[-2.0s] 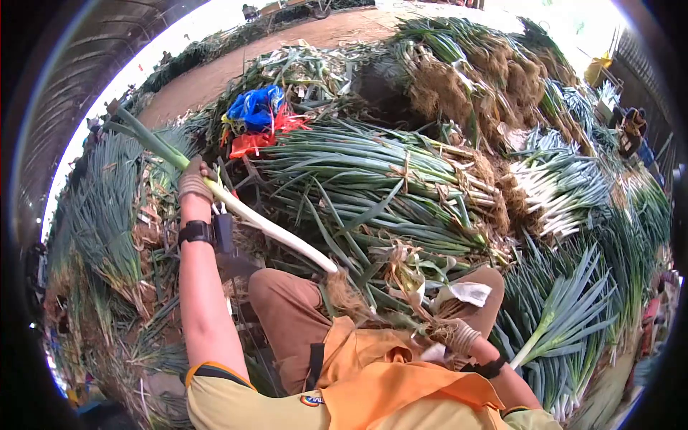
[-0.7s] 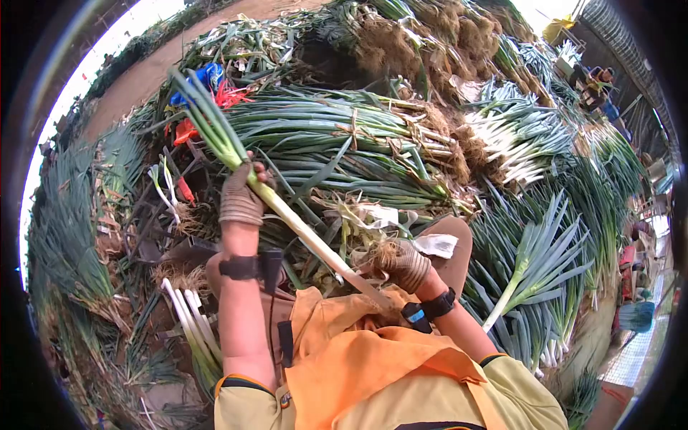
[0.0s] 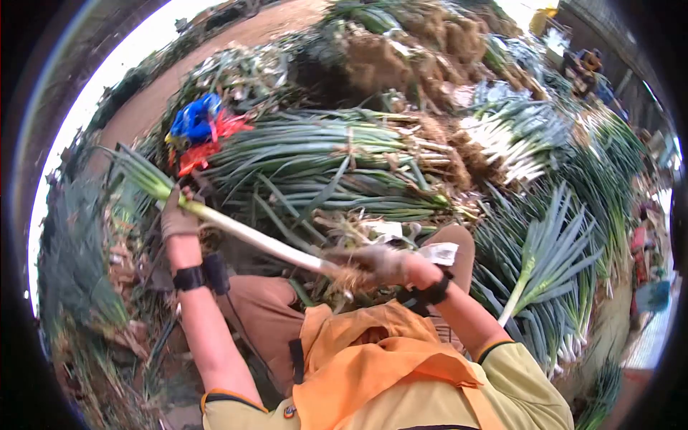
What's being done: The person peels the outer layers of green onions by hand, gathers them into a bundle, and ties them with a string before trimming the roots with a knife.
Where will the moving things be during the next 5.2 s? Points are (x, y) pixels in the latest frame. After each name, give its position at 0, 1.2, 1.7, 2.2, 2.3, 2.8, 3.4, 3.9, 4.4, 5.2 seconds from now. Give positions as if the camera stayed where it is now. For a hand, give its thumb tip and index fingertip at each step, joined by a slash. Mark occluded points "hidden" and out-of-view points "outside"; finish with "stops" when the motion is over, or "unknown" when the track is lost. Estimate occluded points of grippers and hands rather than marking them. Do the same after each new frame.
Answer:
green onion with thick white stalk: (224, 223) (536, 119) hidden hidden hidden hidden hidden hidden hidden hidden
slender green onion: hidden hidden hidden (396, 201) (382, 202) (304, 179) (286, 207) (279, 219) (284, 204) (303, 220)
left hand: (175, 187)/(180, 187) (431, 209)/(429, 188) (332, 272)/(335, 269) (338, 262)/(340, 260) (342, 261)/(343, 259) (322, 200)/(329, 195) (279, 211)/(294, 205) (263, 213)/(273, 213) (315, 232)/(322, 235) (359, 276)/(359, 277)
right hand: (356, 284)/(333, 260) (519, 174)/(509, 162) (424, 193)/(427, 190) (408, 212)/(407, 208) (400, 212)/(397, 209) (337, 181)/(333, 151) (353, 287)/(349, 282) (348, 285)/(342, 280) (359, 267)/(350, 271) (362, 263)/(359, 257)

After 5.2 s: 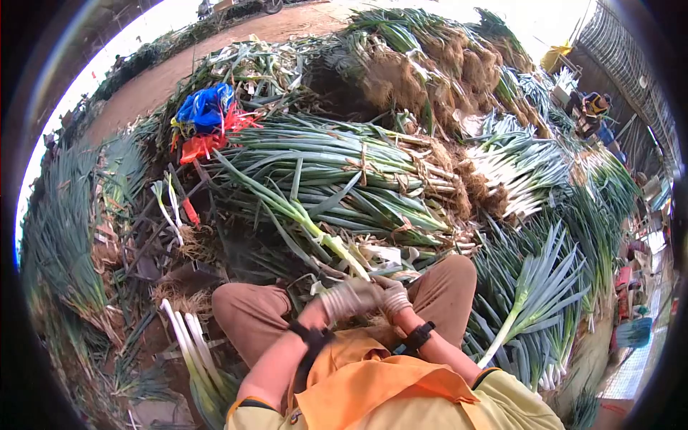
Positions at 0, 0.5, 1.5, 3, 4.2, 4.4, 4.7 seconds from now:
slender green onion: (317, 233) (316, 242) (333, 234) (309, 258) (299, 211) (309, 213) (286, 192)
left hand: (371, 298)/(370, 298) (312, 242)/(313, 243) (351, 262)/(349, 267) (293, 248)/(302, 251) (306, 200)/(309, 184) (317, 204)/(328, 191) (295, 154)/(294, 150)
right hand: (371, 283)/(368, 277) (366, 289)/(362, 283) (377, 286)/(375, 281) (364, 300)/(356, 285) (338, 270)/(337, 275) (333, 282)/(329, 284) (351, 307)/(353, 304)

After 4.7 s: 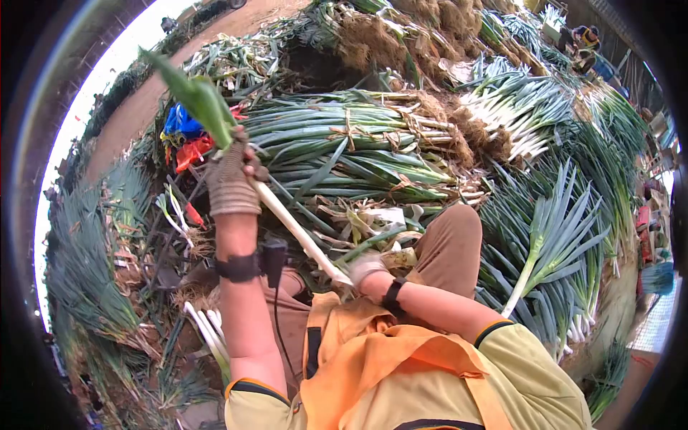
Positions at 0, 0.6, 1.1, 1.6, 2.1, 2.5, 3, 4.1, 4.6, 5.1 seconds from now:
slender green onion: (247, 175) (153, 182) (286, 190) (313, 197) (326, 194) (327, 199) (332, 202) (231, 175) (289, 196) (302, 206)
left hand: (247, 138)/(247, 134) (122, 135)/(124, 142) (304, 209)/(308, 206) (338, 230)/(351, 230) (337, 205)/(333, 196) (341, 211)/(336, 202) (348, 222)/(345, 209) (244, 225)/(241, 196) (311, 212)/(309, 210) (322, 223)/(324, 222)
right hand: (352, 275)/(355, 272) (366, 255)/(364, 253) (357, 287)/(349, 291) (394, 278)/(375, 281) (357, 249)/(356, 239) (372, 256)/(370, 255) (400, 266)/(396, 254) (365, 267)/(364, 253) (327, 297)/(330, 298) (384, 337)/(387, 332)

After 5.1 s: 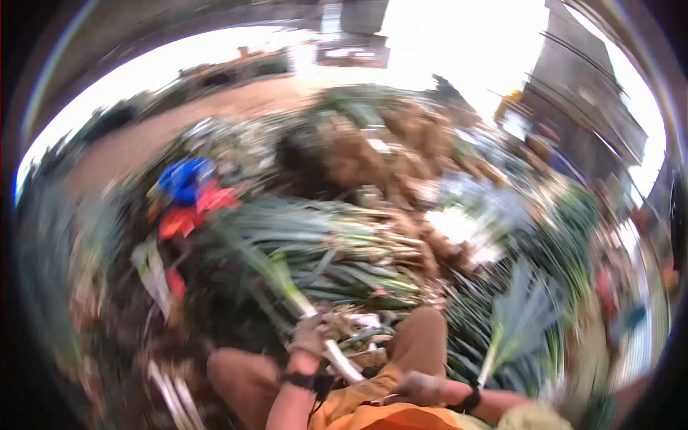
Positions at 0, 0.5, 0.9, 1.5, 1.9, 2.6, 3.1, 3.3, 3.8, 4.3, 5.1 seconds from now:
slender green onion: (299, 301) (323, 311) (332, 268) (141, 260) (152, 278) stops
tied bundle of green onions: (328, 229) (328, 229) (328, 229) (328, 229) (328, 229) (328, 229) (329, 246) (327, 243) (325, 240) (325, 245) (307, 278)
left hand: (323, 316)/(324, 317) (358, 336)/(357, 334) (348, 369)/(347, 358) (157, 297)/(157, 295) (159, 305)/(165, 304) (263, 280)/(263, 281) (335, 253)/(332, 238) (336, 260)/(333, 243) (326, 251)/(326, 241) (307, 266)/(307, 264) (338, 325)/(331, 322)
right hand: (389, 403)/(388, 401) (405, 315)/(398, 310) (327, 246)/(317, 244) (306, 334)/(298, 331) (364, 338)/(364, 334) (383, 260)/(385, 263) (389, 246)/(392, 246) (392, 241)/(391, 244) (387, 266)/(383, 255) (356, 261)/(354, 268) (424, 335)/(419, 332)

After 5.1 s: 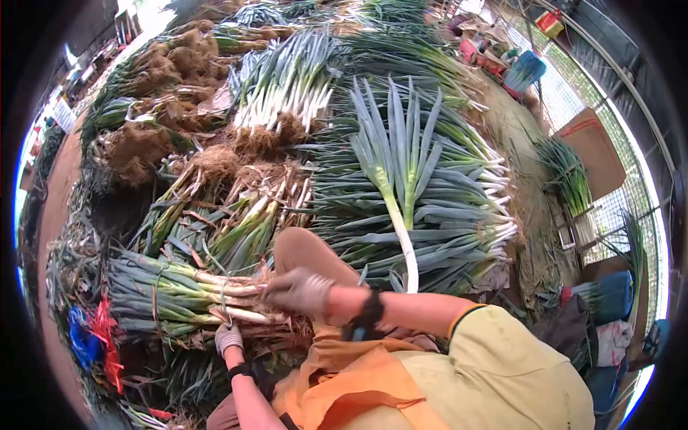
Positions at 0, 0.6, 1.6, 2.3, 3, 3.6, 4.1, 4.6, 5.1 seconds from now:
tied bundle of green onions: (188, 301) (185, 302) (193, 303) (193, 303) (193, 303) (193, 303) (191, 309) (188, 312) (184, 316)
long knife with red handle: (148, 411) (148, 411) (148, 411) (149, 408) (181, 307) (291, 330) (300, 327) (312, 335) (214, 286)
left hand: (234, 325)/(228, 327) (236, 320)/(223, 317) (193, 368)/(194, 365) (156, 407)/(155, 412) (206, 381)/(209, 364) (240, 353)/(243, 350) (240, 350)/(242, 346) (238, 350)/(241, 346) (242, 353)/(244, 351)
right hand: (276, 299)/(270, 299) (415, 256)/(414, 264) (262, 267)/(258, 264) (234, 298)/(232, 294) (202, 369)/(209, 367) (336, 343)/(332, 328) (347, 340)/(353, 324) (354, 349)/(365, 336) (235, 317)/(239, 308)

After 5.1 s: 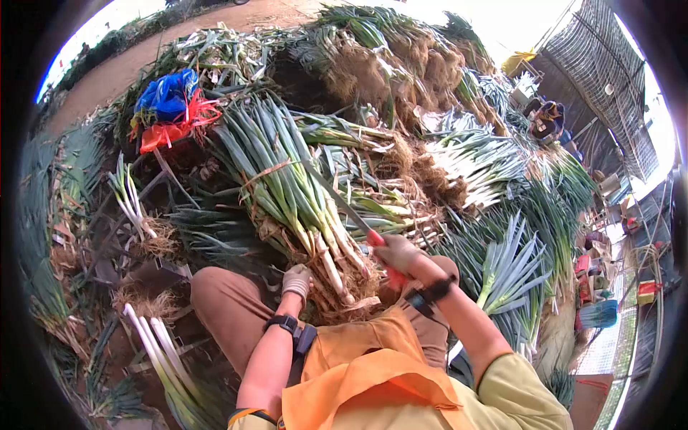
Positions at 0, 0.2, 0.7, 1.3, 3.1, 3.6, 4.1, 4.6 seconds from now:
tied bundle of green onions: (288, 197) (287, 193) (288, 200) (291, 178) (282, 186) (280, 190) stops
long knife with red handle: (353, 215) (337, 202) (365, 218) (213, 204) (157, 193) (171, 202) (162, 201) (161, 195)
left hand: (306, 270)/(311, 271) (305, 270)/(308, 269) (333, 277)/(338, 280) (267, 271)/(271, 262) (151, 230)/(153, 228) (198, 229)/(200, 233) (170, 210)/(159, 214) (166, 203)/(166, 206)
right hand: (375, 249)/(377, 248) (346, 227)/(351, 235) (377, 270)/(373, 265) (249, 240)/(245, 238) (340, 255)/(343, 255) (343, 264)/(347, 257) stops

